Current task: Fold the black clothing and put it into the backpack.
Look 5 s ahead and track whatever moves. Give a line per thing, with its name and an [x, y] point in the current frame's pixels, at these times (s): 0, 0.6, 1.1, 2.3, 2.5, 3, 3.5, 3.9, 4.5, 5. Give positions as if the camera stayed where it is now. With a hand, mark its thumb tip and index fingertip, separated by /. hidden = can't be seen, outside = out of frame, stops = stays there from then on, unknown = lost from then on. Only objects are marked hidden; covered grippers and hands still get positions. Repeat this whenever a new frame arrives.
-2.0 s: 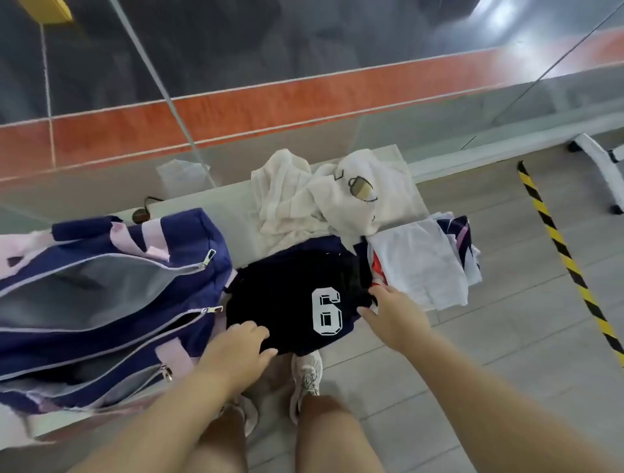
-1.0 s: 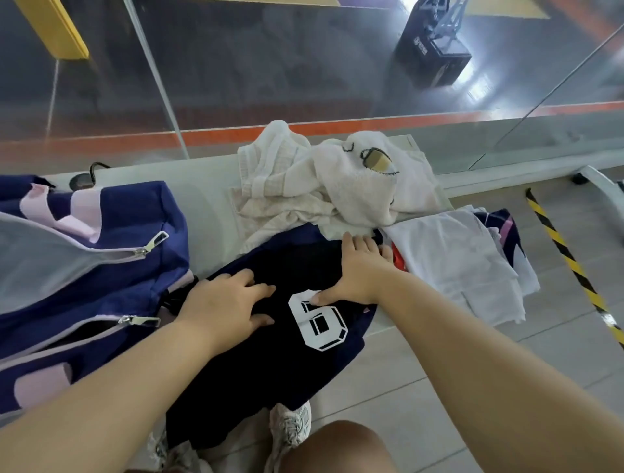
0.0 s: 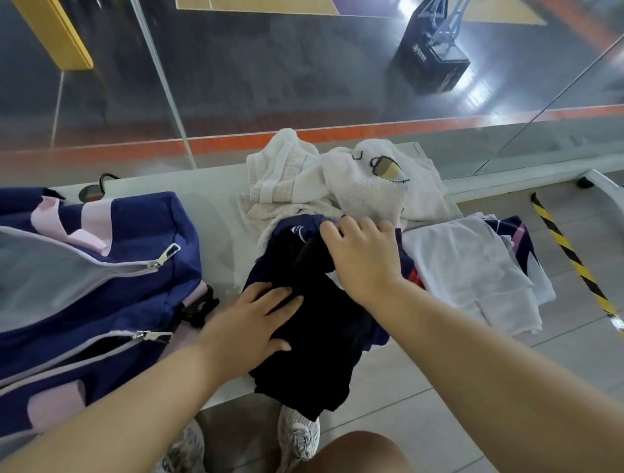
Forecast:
black and navy jersey clothing: [314, 312] [308, 323] [310, 317] [315, 332] [312, 329] [311, 309] [295, 311] [122, 336] [92, 366] [105, 376]
navy bag with pink straps: [88, 302] [88, 302] [88, 302] [88, 302] [88, 302] [88, 302] [88, 302] outside outside outside
left hand: [290, 346]/[296, 302] [315, 251]/[303, 247] [296, 243]/[311, 247] [278, 333]/[294, 316] [279, 328]/[296, 307] [272, 321]/[295, 298] [143, 387]/[144, 370] outside outside/[9, 346] outside
right hand: [358, 255]/[339, 237] [340, 310]/[327, 286] [341, 312]/[356, 236] [315, 385]/[325, 282] [304, 411]/[323, 283] [328, 336]/[326, 289] [308, 338]/[327, 281] [142, 399]/[179, 286] [136, 409]/[120, 315] [147, 401]/[130, 330]

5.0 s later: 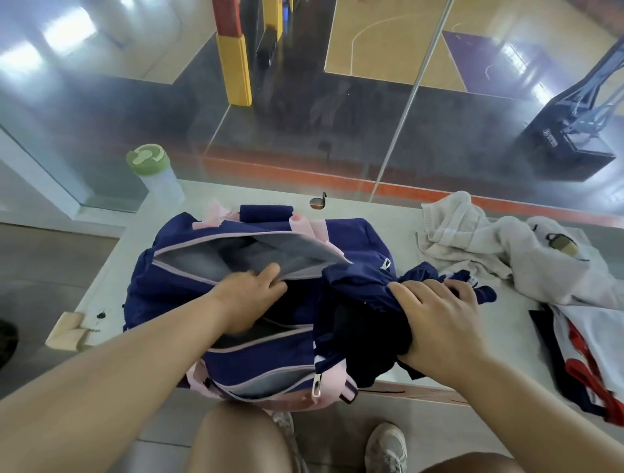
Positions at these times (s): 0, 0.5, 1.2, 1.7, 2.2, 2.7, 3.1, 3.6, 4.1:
black and navy jersey clothing: [372, 320] [371, 326] [308, 360] [262, 309] [291, 288] [306, 255] [306, 243] [307, 286] [314, 286]
navy bag with pink straps: [255, 297] [256, 301] [258, 294] [274, 296] [299, 284] [306, 275] [295, 278] [292, 296] [303, 292]
left hand: [257, 301]/[278, 282] [273, 303]/[265, 301] [275, 221]/[273, 231] [257, 224]/[262, 234] [268, 352]/[259, 356] [272, 345]/[288, 345] [297, 319]/[318, 325] [263, 308]/[270, 318] [273, 335]/[274, 244]
right hand: [397, 346]/[397, 297] [396, 353]/[394, 302] [351, 361]/[317, 323] [307, 335]/[296, 265] [321, 290]/[336, 237] [323, 253]/[361, 222] [305, 267]/[335, 239] [336, 308]/[328, 262] [359, 302]/[350, 260]

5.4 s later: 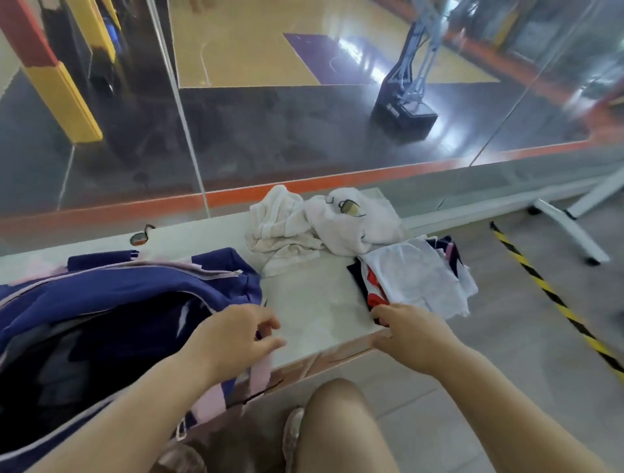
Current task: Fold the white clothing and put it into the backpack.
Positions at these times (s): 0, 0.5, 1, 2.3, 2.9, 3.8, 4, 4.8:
white clothing with red and navy trim: [414, 278] [414, 278] [407, 285] [391, 297] [394, 292] [383, 293] [383, 293] [383, 310]
left hand: [290, 337]/[285, 323] [385, 302]/[383, 288] [384, 316]/[396, 285] [369, 333]/[369, 310] [378, 306]/[380, 296] [382, 301]/[383, 292] [379, 307]/[372, 278] [376, 331]/[385, 290]
right hand: [367, 334]/[367, 309] [447, 274]/[475, 256] [423, 275]/[435, 256] [389, 345]/[390, 320] [390, 343]/[397, 290] [382, 304]/[387, 261] [382, 307]/[381, 276] [387, 336]/[391, 271]

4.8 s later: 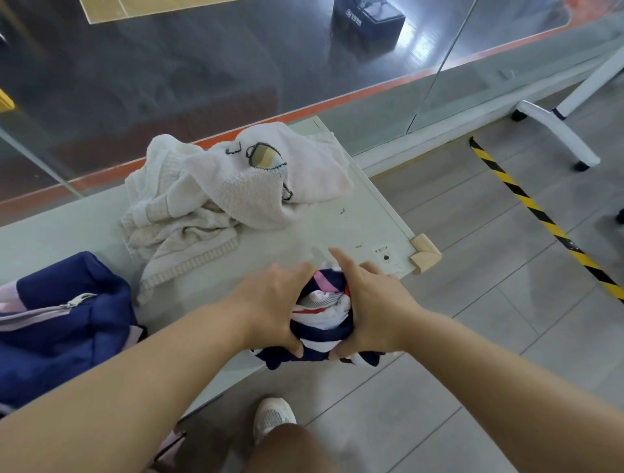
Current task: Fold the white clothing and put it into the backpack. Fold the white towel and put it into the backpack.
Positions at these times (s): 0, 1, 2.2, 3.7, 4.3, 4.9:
navy bag with pink straps: [57, 327] outside [13, 387] [27, 410] [113, 357] [113, 357]
white clothing with red and navy trim: [320, 314] [156, 329] [94, 330] outside hidden hidden
left hand: [308, 352]/[319, 283] outside outside outside [151, 221]/[148, 222] [231, 162]/[216, 173]
right hand: [327, 355]/[327, 250] outside outside outside [266, 192]/[283, 170] [309, 172]/[312, 178]

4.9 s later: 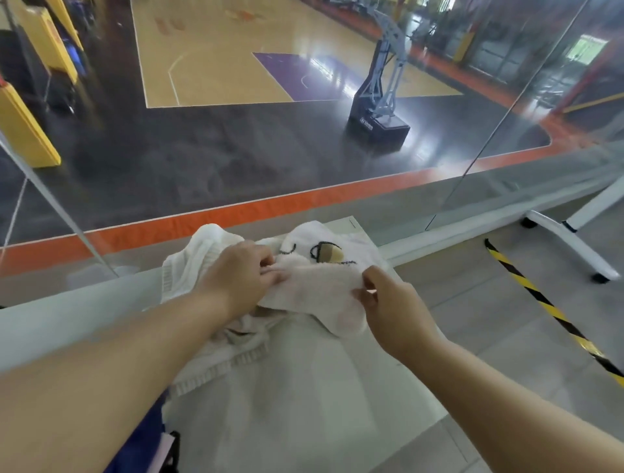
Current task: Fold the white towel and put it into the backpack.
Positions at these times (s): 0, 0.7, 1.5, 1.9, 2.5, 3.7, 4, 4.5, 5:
white towel with black lettering: [320, 278] [303, 438] outside outside outside hidden hidden hidden hidden
left hand: [283, 267]/[269, 279] [222, 352]/[202, 316] outside outside unknown
right hand: [363, 285]/[365, 292] [429, 360]/[459, 377] [387, 444]/[369, 367] [618, 410]/[560, 341] outside unknown

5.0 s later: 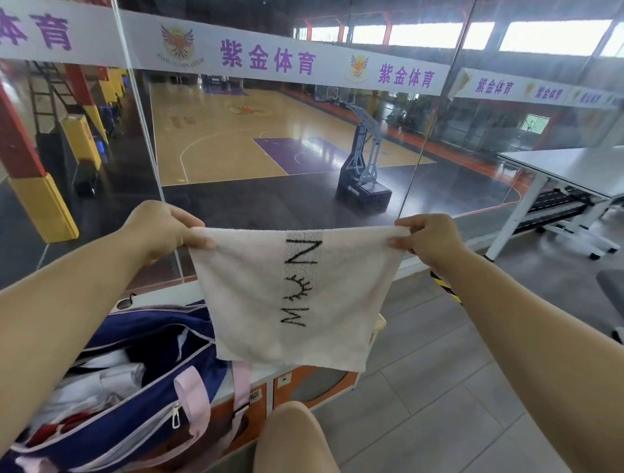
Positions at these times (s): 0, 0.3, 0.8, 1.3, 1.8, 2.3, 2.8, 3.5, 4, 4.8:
white towel with black lettering: [295, 293] [311, 297] [313, 304] [326, 228] [320, 311] [318, 317] [313, 316] [300, 320] [301, 320] [312, 321]
left hand: [214, 239]/[207, 229] [223, 246]/[220, 242] [229, 246]/[225, 250] [262, 192]/[257, 193] [264, 332]/[264, 329] [265, 306]/[264, 307] [272, 302]/[271, 295] [287, 372]/[282, 362] [278, 368]/[278, 362] [293, 324]/[292, 324]
right hand: [388, 245]/[392, 227] [409, 248]/[402, 241] [407, 259]/[415, 259] [403, 203]/[405, 202] [388, 320]/[389, 319] [379, 308]/[378, 308] [350, 301]/[352, 291] [352, 335]/[336, 325] [308, 379]/[302, 356] [333, 326]/[329, 325]

